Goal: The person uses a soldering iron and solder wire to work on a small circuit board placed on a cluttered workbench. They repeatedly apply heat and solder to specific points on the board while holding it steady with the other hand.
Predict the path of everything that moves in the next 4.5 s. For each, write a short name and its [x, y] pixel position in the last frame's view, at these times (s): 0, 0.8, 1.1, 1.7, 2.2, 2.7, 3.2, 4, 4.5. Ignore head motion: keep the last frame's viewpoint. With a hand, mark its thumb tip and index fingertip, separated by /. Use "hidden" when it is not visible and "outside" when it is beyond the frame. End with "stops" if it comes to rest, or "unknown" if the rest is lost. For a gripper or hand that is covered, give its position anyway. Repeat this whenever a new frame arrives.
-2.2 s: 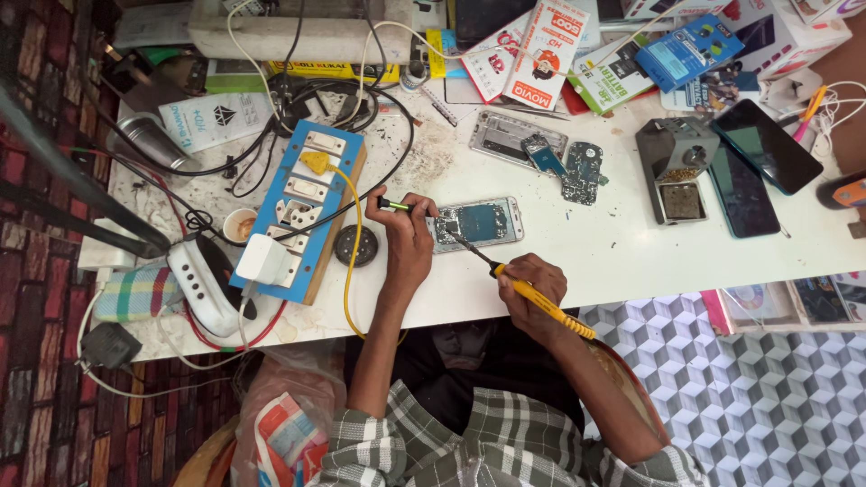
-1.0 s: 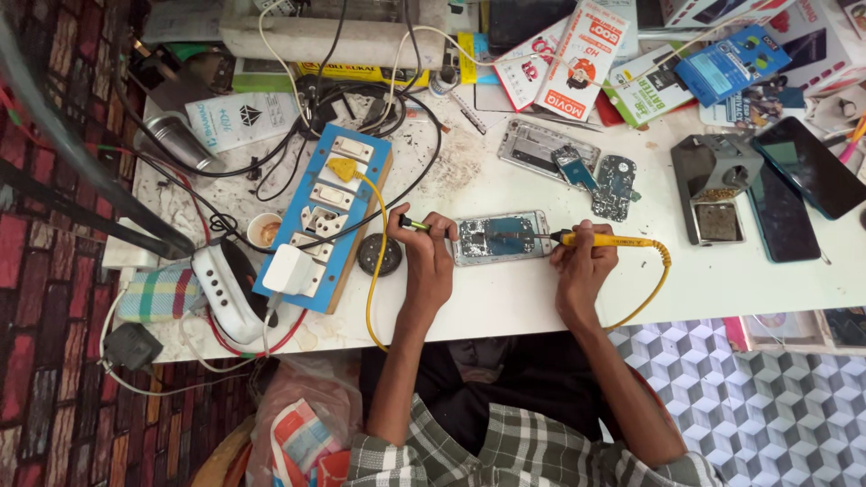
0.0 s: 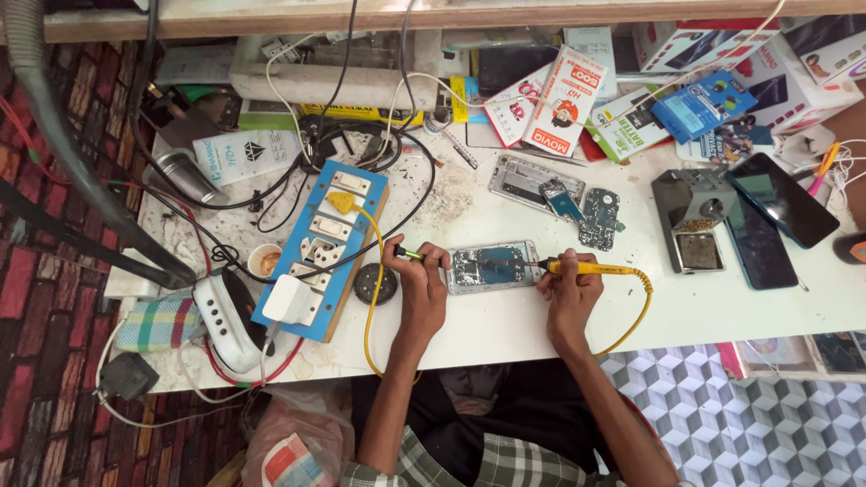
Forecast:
green and black screwdriver: [413, 254] [412, 256] [412, 256] [412, 258] [413, 258] [412, 256] [414, 256] [410, 251] [454, 266]
left hand: [432, 251]/[415, 238] [433, 254]/[415, 239] [434, 254]/[415, 240] [434, 254]/[414, 240] [433, 254]/[414, 240] [434, 254]/[411, 240] [434, 254]/[414, 240] [434, 248]/[408, 234] [471, 296]/[449, 254]

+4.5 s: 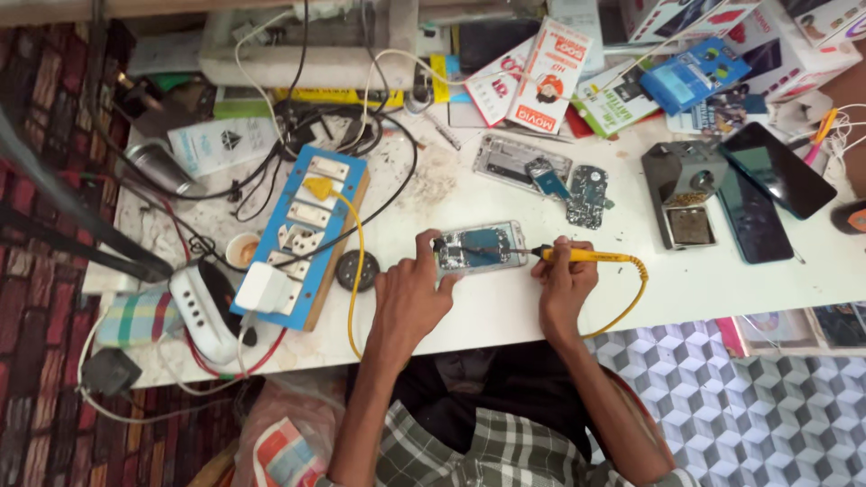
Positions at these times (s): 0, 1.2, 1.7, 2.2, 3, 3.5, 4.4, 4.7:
yellow soldering iron: [564, 254] [567, 257] [568, 260] [564, 257] [564, 263] [548, 259] [537, 279] [536, 292]
green and black screwdriver: [440, 246] [443, 232] [429, 205] [422, 205] [410, 213] stops
left hand: [458, 276]/[435, 235] [456, 266]/[429, 220] [449, 212]/[431, 192] [438, 201]/[428, 177] [427, 210]/[424, 194] [428, 212]/[426, 199] stops
right hand: [566, 239]/[558, 251] [564, 241]/[552, 255] [565, 242]/[555, 254] [563, 241]/[552, 255] [564, 244]/[558, 260] [545, 245]/[539, 256] [523, 269]/[529, 273] [522, 278]/[529, 285]

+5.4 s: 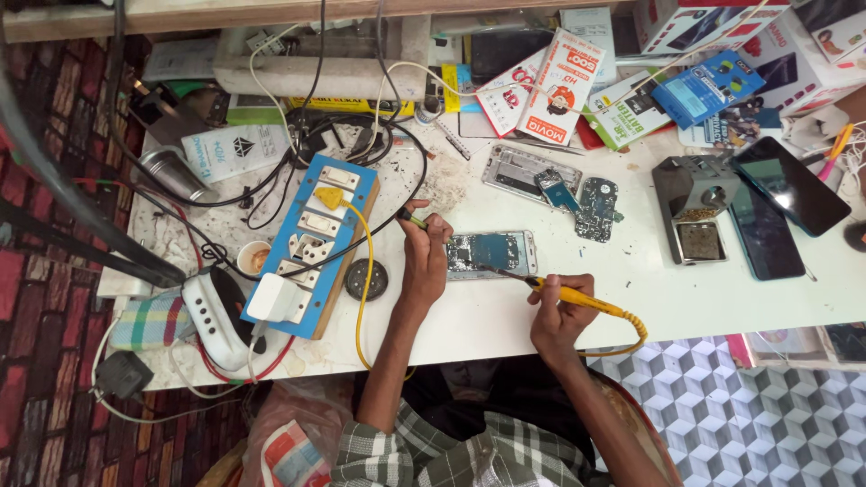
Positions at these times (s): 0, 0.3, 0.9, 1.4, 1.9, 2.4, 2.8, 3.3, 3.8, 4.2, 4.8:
yellow soldering iron: [559, 291] [563, 280] [571, 270] [571, 271] [592, 263] [632, 251] [610, 266] [616, 263] [620, 265] [621, 266] [604, 270]
green and black screwdriver: [418, 222] [416, 221] [415, 223] [415, 223] [413, 222] [411, 216] [413, 212] [443, 213] [440, 219] [461, 232] [448, 237]
left hand: [435, 215]/[430, 205] [433, 216]/[427, 206] [432, 217]/[427, 213] [431, 217]/[427, 213] [431, 218]/[427, 213] [430, 213]/[425, 205] [432, 208]/[427, 196] [463, 210]/[460, 194] [459, 217]/[456, 201] [476, 235]/[475, 222] [469, 236]/[465, 230]
right hand: [552, 277]/[554, 284] [559, 269]/[557, 277] [569, 255]/[562, 268] [569, 254]/[564, 269] [589, 246]/[579, 255] [634, 238]/[612, 248] [601, 251]/[594, 256] [601, 256]/[603, 245] [615, 255]/[612, 248] [617, 250]/[605, 257] [589, 251]/[590, 251]

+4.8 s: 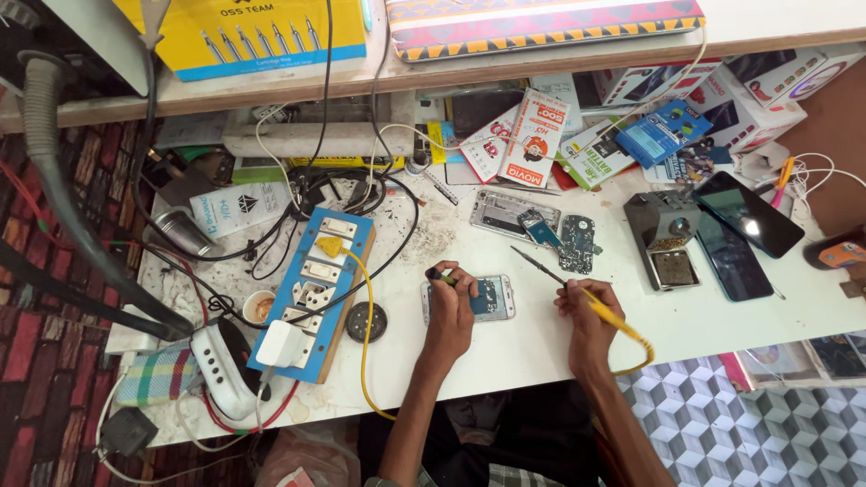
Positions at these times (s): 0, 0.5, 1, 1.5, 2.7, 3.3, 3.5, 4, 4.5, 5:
right hand: [575, 284]/[575, 284] [567, 290]/[570, 274] [571, 287]/[570, 278] [598, 288]/[594, 298] [592, 288]/[581, 304] stops

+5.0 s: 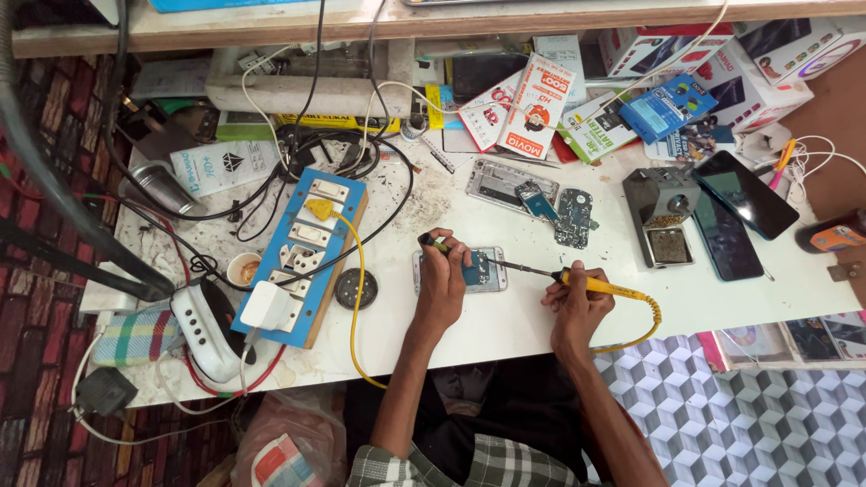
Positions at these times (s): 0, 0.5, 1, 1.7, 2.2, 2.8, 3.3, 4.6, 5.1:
green and black screwdriver: [438, 245] [439, 244] [438, 245] [439, 244] [438, 243] [438, 244] [437, 244] [446, 227] [445, 227]

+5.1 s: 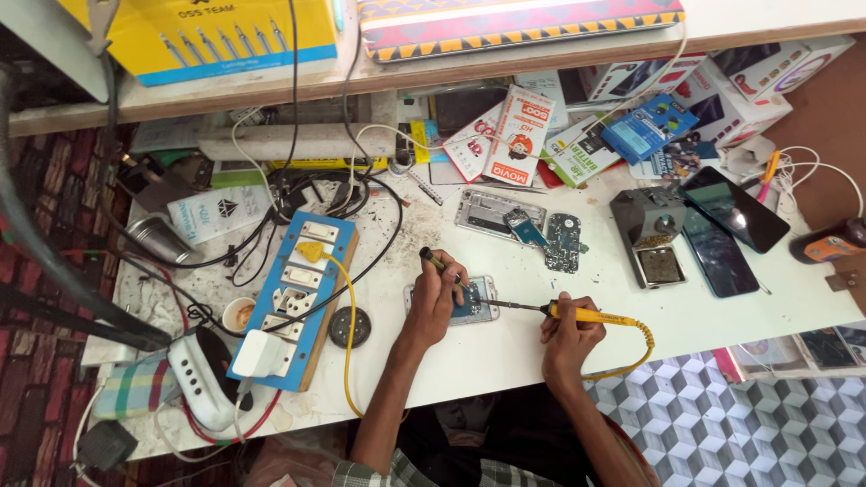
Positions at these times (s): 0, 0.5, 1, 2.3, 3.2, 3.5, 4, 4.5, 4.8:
yellow soldering iron: [571, 313] [571, 313] [569, 311] [594, 311] [591, 307] [588, 311] [582, 314] stops
left hand: [454, 262]/[452, 265] [449, 264]/[430, 241] [452, 273]/[422, 240] [452, 270]/[423, 240] stops
right hand: [565, 294]/[559, 312] [565, 294]/[561, 313] [562, 291]/[557, 313] [589, 291]/[588, 299] [584, 301]/[580, 295] [586, 293]/[579, 311] [577, 297]/[568, 311] stops

